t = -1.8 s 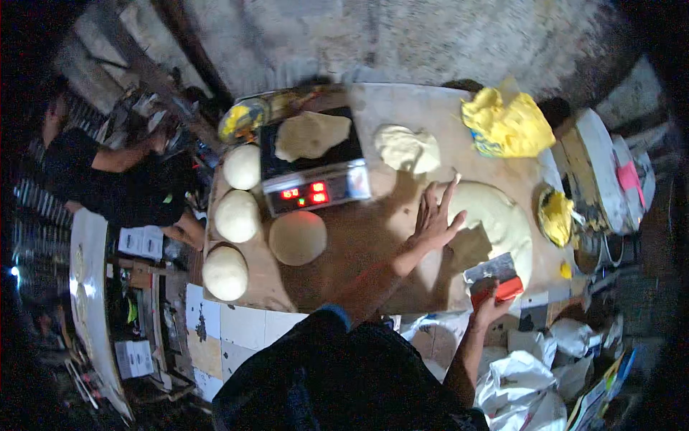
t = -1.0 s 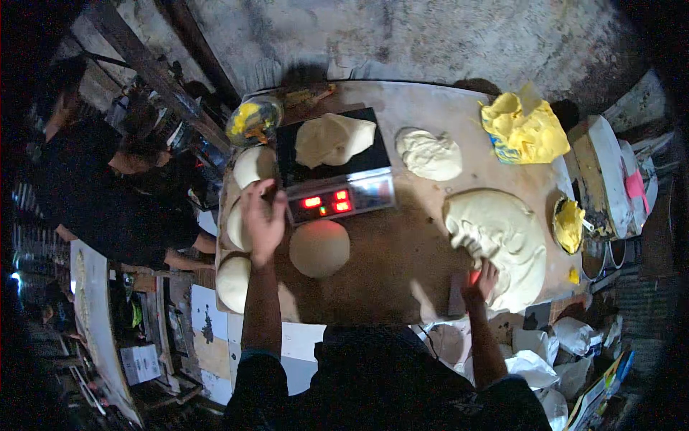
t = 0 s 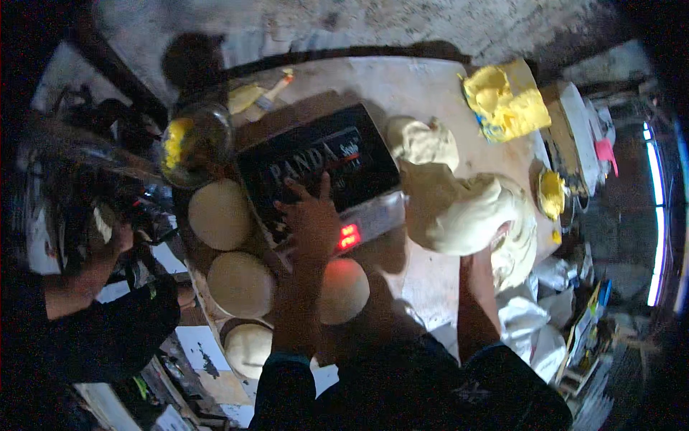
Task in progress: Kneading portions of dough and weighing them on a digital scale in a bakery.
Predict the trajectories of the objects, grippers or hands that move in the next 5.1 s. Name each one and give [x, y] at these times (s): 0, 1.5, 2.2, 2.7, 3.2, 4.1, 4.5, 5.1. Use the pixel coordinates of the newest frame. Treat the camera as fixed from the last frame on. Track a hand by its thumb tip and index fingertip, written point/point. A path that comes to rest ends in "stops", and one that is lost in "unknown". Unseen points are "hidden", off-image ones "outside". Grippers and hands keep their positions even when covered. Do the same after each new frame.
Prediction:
dough scraper with red handle: hidden [540, 334] [517, 276] [531, 273] [498, 268] [514, 293] [523, 309] [488, 242]
large mass of dough: [515, 239] [508, 227] [520, 243] [505, 227] stops
squarish dough portion: [458, 212] [413, 273] stops
lumpy dough portion: hidden hidden [489, 310] [487, 283] [514, 313] [382, 177] [375, 196] [375, 196]
left hand: [329, 202]/[322, 175] [521, 275]/[528, 261] [449, 334]/[453, 325] [471, 280]/[475, 267] [481, 316]/[487, 299] [393, 193]/[389, 171] [463, 216]/[440, 208] [441, 249]/[427, 243]
right hand: [485, 214]/[495, 209] [516, 337]/[523, 330] [508, 277]/[510, 266] [509, 274]/[513, 262] [478, 267]/[474, 253] [503, 297]/[518, 286] [512, 308]/[524, 300] [474, 243]/[475, 224]

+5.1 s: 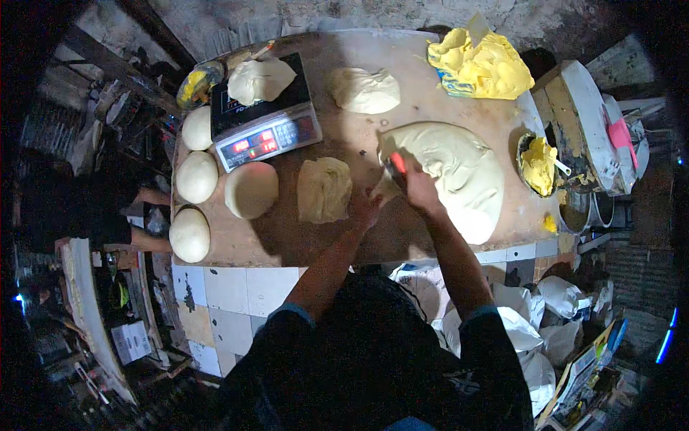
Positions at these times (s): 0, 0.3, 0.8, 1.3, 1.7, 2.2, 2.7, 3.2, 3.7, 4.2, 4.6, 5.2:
dough scraper with red handle: [395, 166] [367, 155] [451, 233] [469, 260] [365, 167] [393, 162] [461, 230] [441, 225] [392, 178] [421, 222] [455, 239] [377, 141]
left hand: [376, 195]/[364, 188] [370, 166]/[366, 160] [310, 129]/[303, 127] [389, 181]/[384, 174] [354, 189]/[354, 190] [250, 93]/[238, 79] [396, 200]/[394, 200] [378, 202]/[372, 197] [364, 187]/[366, 191] [282, 124]/[273, 112] [379, 147]/[365, 142] [352, 151]/[345, 143]
right hand: [403, 185]/[404, 163] [382, 166]/[381, 150] [442, 238]/[463, 227] [466, 263]/[483, 255] [375, 180]/[379, 161] [399, 177]/[403, 162] [457, 237]/[473, 228] [438, 234]/[452, 224] [395, 193]/[403, 183] [427, 226]/[433, 221] [451, 251]/[465, 246] [359, 153]/[366, 148]

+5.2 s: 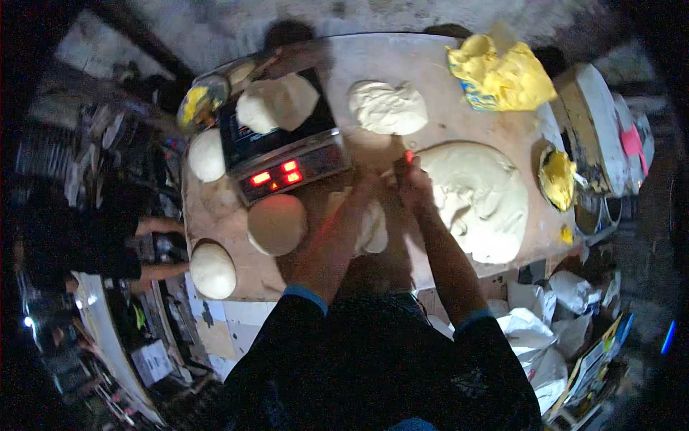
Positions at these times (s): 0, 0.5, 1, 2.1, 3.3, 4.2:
dough scraper with red handle: [405, 163] [397, 162] [484, 253] [375, 152] [544, 278] [493, 275]
left hand: [378, 172]/[370, 163] [282, 110]/[257, 96] [410, 220]/[410, 214] [247, 132]/[240, 134] [448, 218]/[434, 192] [430, 223]/[423, 220]
right hand: [387, 176]/[394, 170] [392, 172]/[410, 156] [480, 262]/[494, 254] [371, 166]/[390, 146] [546, 278]/[560, 285] [486, 280]/[502, 276]

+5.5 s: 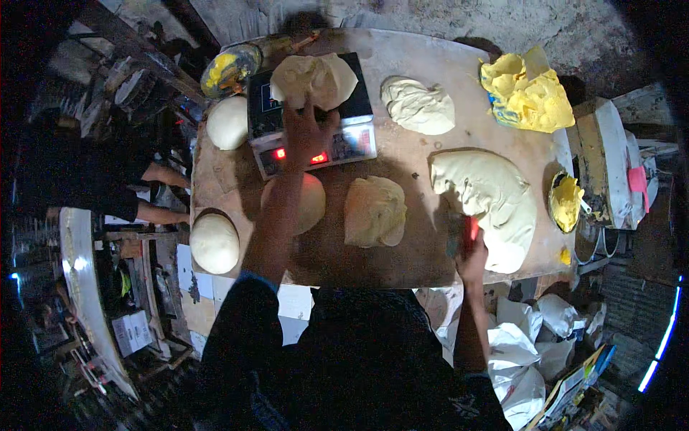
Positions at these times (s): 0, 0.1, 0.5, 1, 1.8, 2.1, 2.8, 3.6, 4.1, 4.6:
dough scraper with red handle: [464, 233] [481, 246] [523, 276] [517, 317] [529, 307] [521, 247] [449, 240] [439, 251] stops
large mass of dough: [490, 201] [490, 201] [490, 201] [490, 201] [490, 201] [490, 201] [490, 201] [490, 201] [490, 201] [494, 215]
left hand: [336, 113]/[311, 93] [349, 146]/[328, 124] [304, 82]/[297, 77] [347, 142]/[343, 140] [335, 138]/[314, 102] [337, 198]/[336, 178] [261, 288]/[255, 286] [209, 276]/[207, 278] [280, 230]/[269, 226] [455, 185]/[452, 174]
right hand: [464, 244]/[472, 227] [479, 256]/[491, 242] [519, 280]/[529, 272] [518, 318]/[529, 319] [530, 306]/[543, 310] [521, 249]/[537, 242] [455, 235]/[457, 223] [363, 79]/[365, 72] [514, 180]/[538, 163] [495, 153]/[497, 142]

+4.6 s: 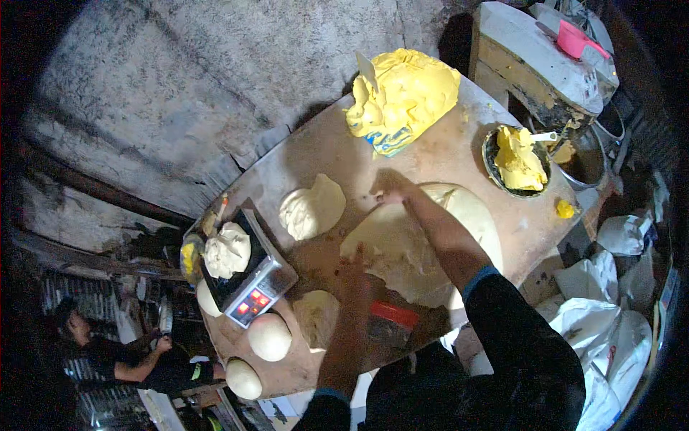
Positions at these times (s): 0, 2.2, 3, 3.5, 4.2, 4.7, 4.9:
dough scraper with red handle: [391, 323] [391, 323] [391, 323] [391, 323] [368, 316] [496, 324] [434, 276]
lumpy dough portion: [227, 250] [225, 247] [359, 201] [354, 185] [344, 202] stops
left hand: [365, 254]/[359, 245] [229, 295]/[208, 284] [223, 298]/[199, 291] [374, 210]/[358, 180] [291, 327]/[282, 316] [432, 246]/[421, 256] [403, 280]/[376, 276]
right hand: [374, 195]/[369, 183] [222, 250]/[220, 233] [365, 185]/[365, 188] [404, 271]/[397, 262] [379, 332]/[382, 306] [491, 331]/[510, 321] [441, 293]/[450, 272]

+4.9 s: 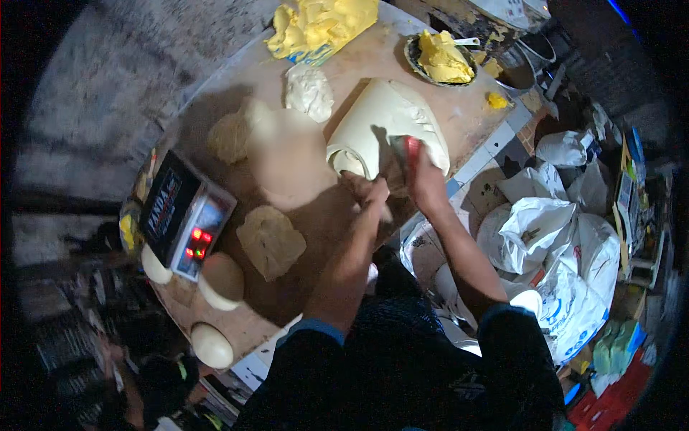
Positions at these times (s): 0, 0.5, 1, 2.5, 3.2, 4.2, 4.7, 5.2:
dough scraper with red handle: [406, 153] [387, 162] [399, 203] [392, 202] [443, 207] [334, 165] [402, 195] [419, 204]
large mass of dough: [388, 129] [384, 163] [384, 155] [391, 142] stops
oblong dough portion: hidden hidden [341, 232] [159, 192] [164, 196] stops
left hand: [371, 173]/[343, 171] [366, 241]/[359, 227] [387, 222]/[350, 189] [159, 205]/[147, 189] [353, 153]/[341, 149] [182, 180]/[192, 176] [324, 184]/[318, 183] [360, 188]/[359, 189]
right hand: [415, 172]/[421, 150] [400, 174]/[399, 154] [413, 209]/[415, 198] [407, 203]/[409, 184] [444, 212]/[460, 195] [342, 170]/[338, 152] [405, 203]/[412, 181] [419, 219]/[422, 201]

